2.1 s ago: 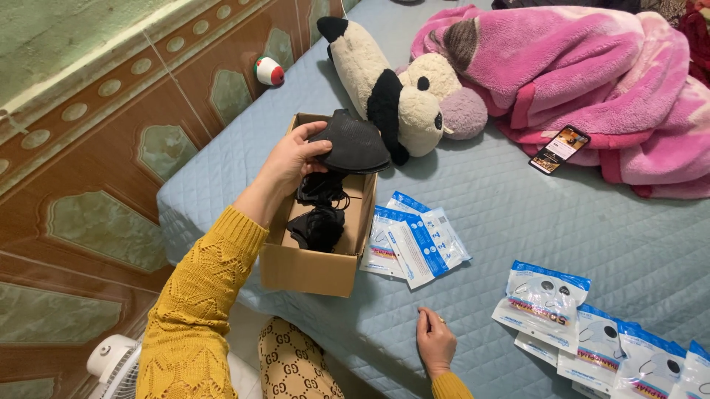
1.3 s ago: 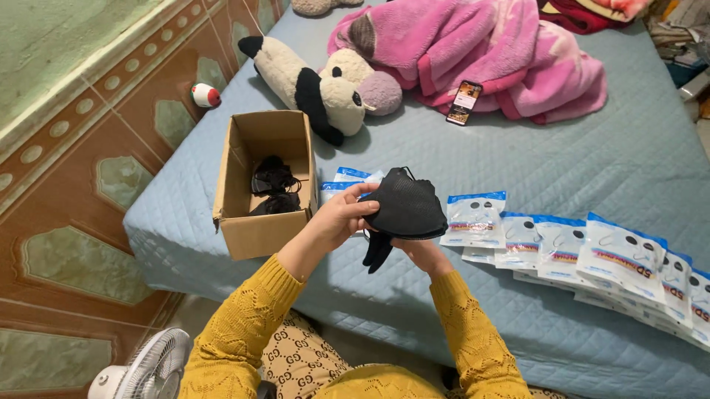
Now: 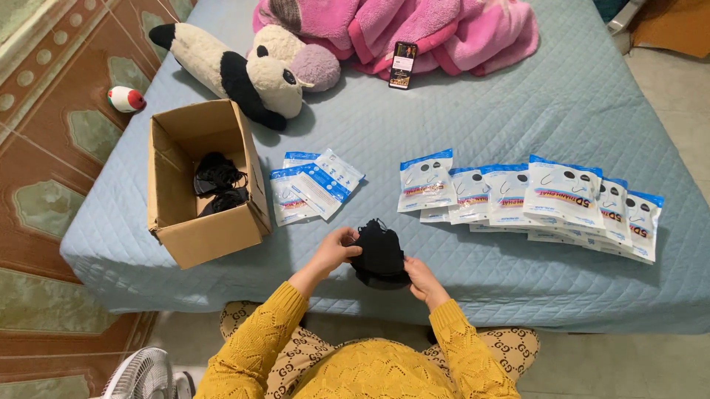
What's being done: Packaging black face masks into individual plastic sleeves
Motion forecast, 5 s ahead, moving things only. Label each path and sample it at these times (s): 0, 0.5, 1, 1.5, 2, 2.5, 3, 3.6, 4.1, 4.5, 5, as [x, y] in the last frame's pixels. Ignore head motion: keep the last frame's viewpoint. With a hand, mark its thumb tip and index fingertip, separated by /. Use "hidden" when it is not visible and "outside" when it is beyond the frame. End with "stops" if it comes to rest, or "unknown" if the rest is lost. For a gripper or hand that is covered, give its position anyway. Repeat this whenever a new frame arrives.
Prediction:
stack of black face masks: [380, 257] [387, 261] [384, 248] [396, 250] [403, 245] [407, 249] [409, 242] [403, 245] [403, 245] [406, 246] [411, 240]
black face mask: hidden hidden hidden hidden hidden [392, 230] [360, 236] [357, 231] [357, 231] [357, 231] hidden
black face mask: hidden hidden hidden hidden hidden hidden hidden hidden hidden [395, 232] [359, 226]
left hand: [363, 249]/[359, 239] [370, 259]/[369, 251] [380, 270]/[374, 237] [390, 246]/[382, 240] [384, 249]/[376, 232] [369, 235]/[368, 233] [341, 243]/[338, 231] [365, 240]/[361, 230] [380, 248]/[375, 236] [371, 244]/[372, 242] [338, 238]/[337, 235]
right hand: [392, 258]/[389, 258] [417, 244]/[392, 252] [381, 265]/[385, 250] [407, 244]/[391, 248] [413, 242]/[401, 243] [414, 244]/[404, 242] [426, 239]/[414, 236] [417, 244]/[403, 246] [414, 247]/[403, 244] [411, 251]/[404, 243] [421, 247]/[416, 240]

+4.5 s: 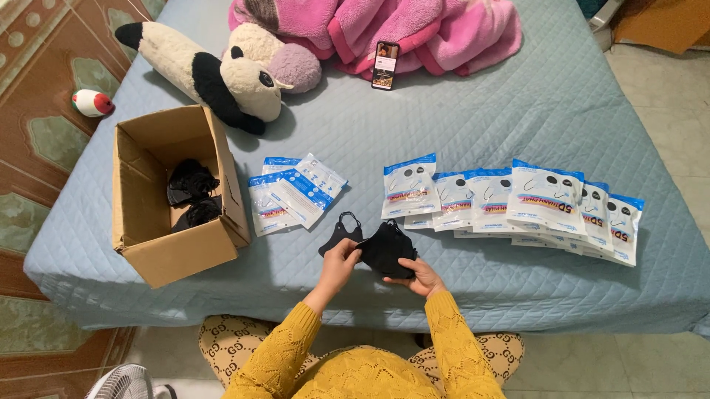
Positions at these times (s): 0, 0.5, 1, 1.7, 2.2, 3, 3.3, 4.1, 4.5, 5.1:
black face mask: [383, 246] [345, 238] [347, 243] [345, 242] [345, 242] [345, 242] hidden hidden hidden hidden
black face mask: hidden hidden hidden hidden hidden [350, 222] [345, 238] [345, 242] [346, 243] [340, 237]
left hand: [358, 252]/[360, 250] [325, 246]/[323, 242] [326, 252]/[326, 240] [359, 246]/[356, 231] [369, 251]/[367, 239] [328, 233]/[327, 230] [326, 246]/[325, 241] [325, 250]/[327, 240] [332, 246]/[332, 238] [366, 249]/[363, 234]

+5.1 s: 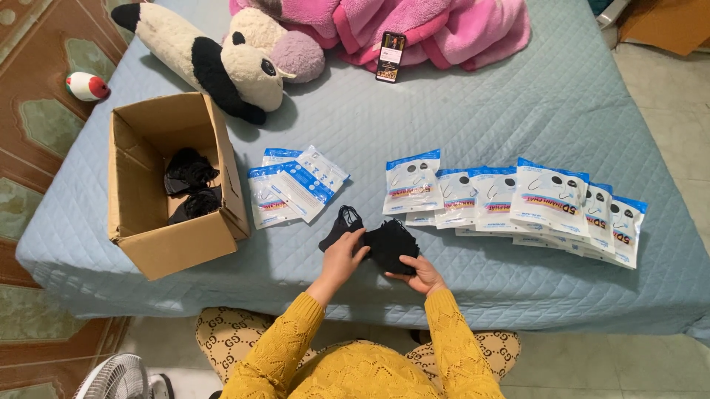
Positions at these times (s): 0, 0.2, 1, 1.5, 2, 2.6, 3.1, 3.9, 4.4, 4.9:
black face mask: hidden hidden [348, 226] [351, 241] [349, 241] [348, 241] [348, 241] [348, 241] hidden hidden
black face mask: hidden hidden hidden hidden hidden hidden hidden [343, 224] [348, 237] [350, 238]
left hand: [366, 246]/[363, 230] [370, 247]/[368, 238] [325, 232]/[324, 227] [324, 245]/[324, 234] [328, 244]/[322, 230] [369, 247]/[364, 231] [369, 248]/[368, 230] [323, 232]/[322, 228] [325, 241]/[327, 231] [325, 242]/[328, 232]
right hand: [402, 257]/[396, 245] [400, 257]/[393, 246] [407, 253]/[401, 242] [412, 246]/[400, 246] [406, 250]/[396, 245] [403, 252]/[394, 245] [403, 251]/[394, 245] [407, 249]/[400, 243] [410, 247]/[402, 244] [415, 241]/[398, 244]

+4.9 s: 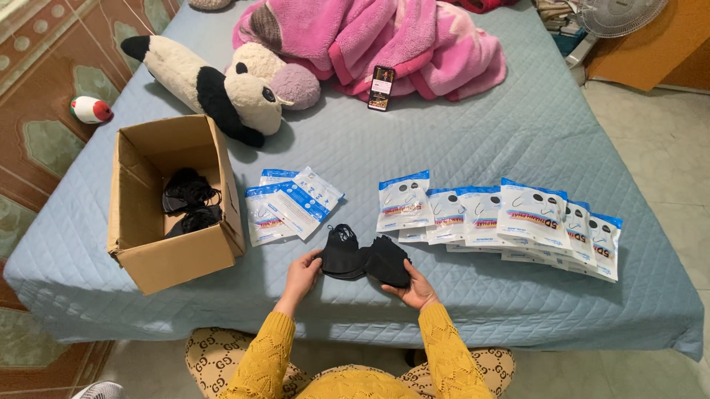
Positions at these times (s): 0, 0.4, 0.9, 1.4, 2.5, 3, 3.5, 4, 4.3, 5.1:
black face mask: [343, 256] [344, 260] [345, 264] [342, 267] [337, 265] [331, 282] [331, 282] [331, 282] hidden hidden
left hand: [319, 260]/[322, 251] [320, 260]/[322, 251] [320, 259]/[324, 252] [319, 260]/[323, 252] [321, 264]/[323, 256] [358, 262]/[351, 248] [355, 266]/[353, 251] [324, 251]/[325, 246] [320, 261]/[322, 252] [319, 262]/[316, 253]
right hand: [406, 258]/[389, 260] [406, 256]/[388, 260] [403, 256]/[387, 261] [403, 258]/[388, 261] [395, 264]/[384, 263] [390, 267]/[381, 261] [389, 267]/[380, 259] [398, 261]/[390, 258] stops

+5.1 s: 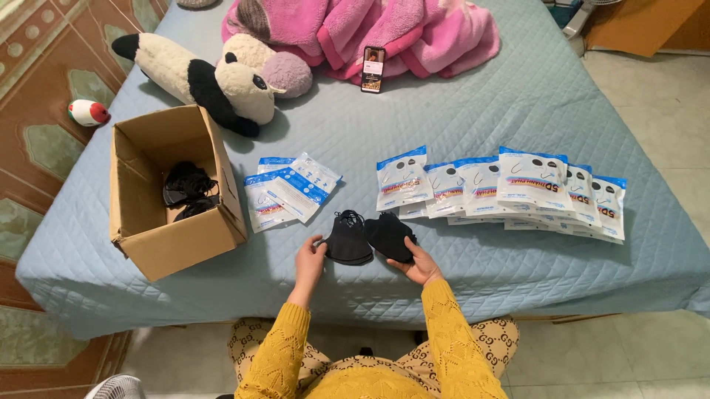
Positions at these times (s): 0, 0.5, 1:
left hand: [325, 245]/[322, 237] [365, 238]/[357, 225] [363, 241]/[361, 236]

